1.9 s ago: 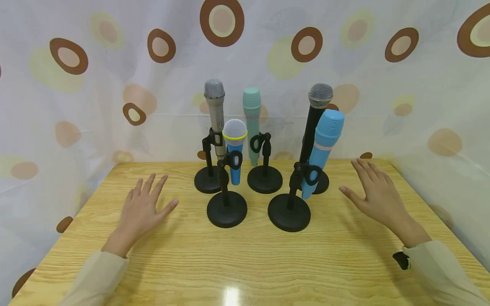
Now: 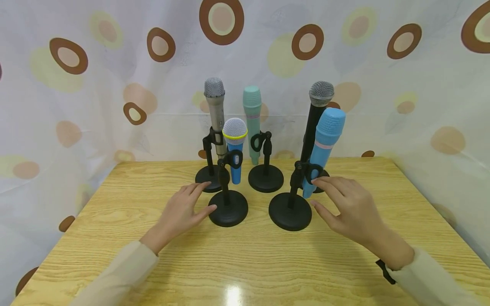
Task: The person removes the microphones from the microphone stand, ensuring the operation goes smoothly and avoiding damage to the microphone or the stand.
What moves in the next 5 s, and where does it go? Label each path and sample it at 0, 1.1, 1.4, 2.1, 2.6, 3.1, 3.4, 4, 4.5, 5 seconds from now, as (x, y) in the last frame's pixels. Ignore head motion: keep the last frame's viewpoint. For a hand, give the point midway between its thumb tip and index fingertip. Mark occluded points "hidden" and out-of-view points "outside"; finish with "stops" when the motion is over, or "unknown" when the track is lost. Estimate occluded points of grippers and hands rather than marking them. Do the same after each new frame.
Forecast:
small blue microphone with yellow ring: (236, 146) (236, 146) (236, 146) (236, 146) (236, 146) (235, 146) (237, 147) (241, 144) (252, 127) (260, 117)
left hand: (220, 193) (231, 187) (232, 184) (234, 184) (234, 183) (234, 183) (235, 183) (237, 182) (237, 182) (232, 181)
right hand: (315, 190) (268, 176) (261, 164) (249, 144) (244, 136) (239, 132) (240, 132) (246, 128) (262, 107) (275, 96)

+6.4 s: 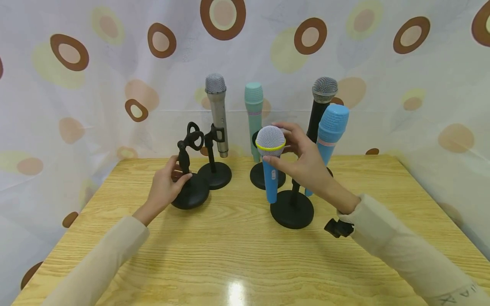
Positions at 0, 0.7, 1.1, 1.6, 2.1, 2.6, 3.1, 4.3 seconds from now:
small blue microphone with yellow ring: (270, 166) (285, 200) (298, 210) (322, 224) (346, 224) (361, 214) (365, 211) (364, 205)
black microphone stand: (188, 175) (174, 171) (167, 170) (159, 169) (155, 169) stops
left hand: (198, 167) (183, 163) (176, 162) (169, 160) (166, 161) (166, 163) stops
right hand: (276, 143) (278, 182) (287, 196) (305, 212) (326, 212) (339, 202) (343, 196) (345, 192)

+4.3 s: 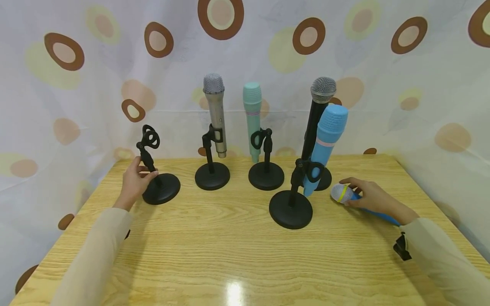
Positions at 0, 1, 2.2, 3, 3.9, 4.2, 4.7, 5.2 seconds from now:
left hand: (164, 166) (155, 159) (161, 152) (214, 173) (260, 195) (272, 198) (289, 194) (299, 185)
right hand: (343, 192) (345, 190) (346, 178) (337, 169) (328, 163) (327, 157) (330, 145) (330, 141)

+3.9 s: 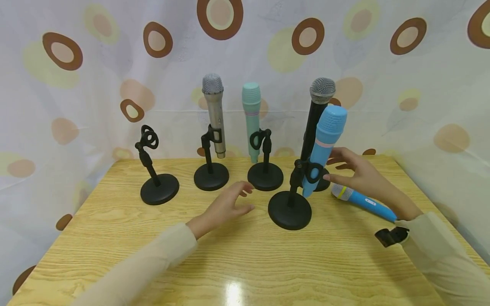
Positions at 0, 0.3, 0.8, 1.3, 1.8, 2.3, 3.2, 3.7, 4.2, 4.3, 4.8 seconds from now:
large light blue microphone with pink band: (322, 149) (322, 149) (322, 149) (322, 149) (322, 149) (322, 148) (321, 148) (321, 147) (321, 146) (322, 145) (327, 139)
black microphone stand: (292, 196) (292, 196) (292, 196) (292, 196) (293, 195) (293, 195) (288, 195) (285, 193) (282, 192) stops
left hand: (259, 196) (271, 198) (288, 194) (298, 186) (302, 185) (302, 186) (299, 185) (296, 185) (293, 183) stops
right hand: (327, 164) (326, 158) (329, 146) (329, 141) (327, 140) (326, 139) (325, 138) (327, 137) (328, 136) (329, 136) (334, 128)

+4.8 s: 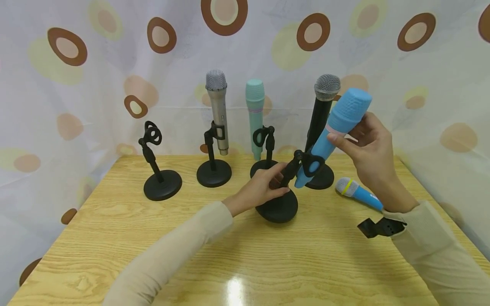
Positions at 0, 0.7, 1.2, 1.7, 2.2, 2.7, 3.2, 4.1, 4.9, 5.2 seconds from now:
large light blue microphone with pink band: (331, 137) (335, 132) (342, 129) (349, 126) (357, 121) (359, 117) (359, 116) hidden (364, 147) (360, 163)
black microphone stand: (283, 187) (279, 188) (278, 188) (276, 188) (275, 188) (271, 187) (269, 186) (257, 182) (236, 181) (226, 180)
left hand: (295, 178) (291, 179) (291, 180) (289, 180) (288, 180) (284, 180) (282, 179) (269, 176) (249, 174) (239, 173)
right hand: (339, 125) (343, 122) (351, 120) (359, 114) (367, 111) (369, 109) (371, 107) unknown

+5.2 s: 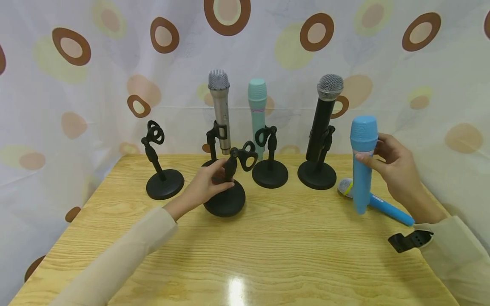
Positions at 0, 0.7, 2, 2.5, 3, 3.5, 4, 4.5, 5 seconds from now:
large light blue microphone with pink band: (363, 163) (366, 188) (367, 213) stops
black microphone stand: (228, 180) (199, 179) (182, 186) stops
left hand: (241, 173) (212, 169) (192, 180) (194, 182) (194, 182) (193, 183) (191, 180) (185, 169) (186, 157)
right hand: (362, 146) (356, 168) (348, 200) (346, 205) (345, 208) (346, 208) (346, 206) (347, 201) (346, 187)

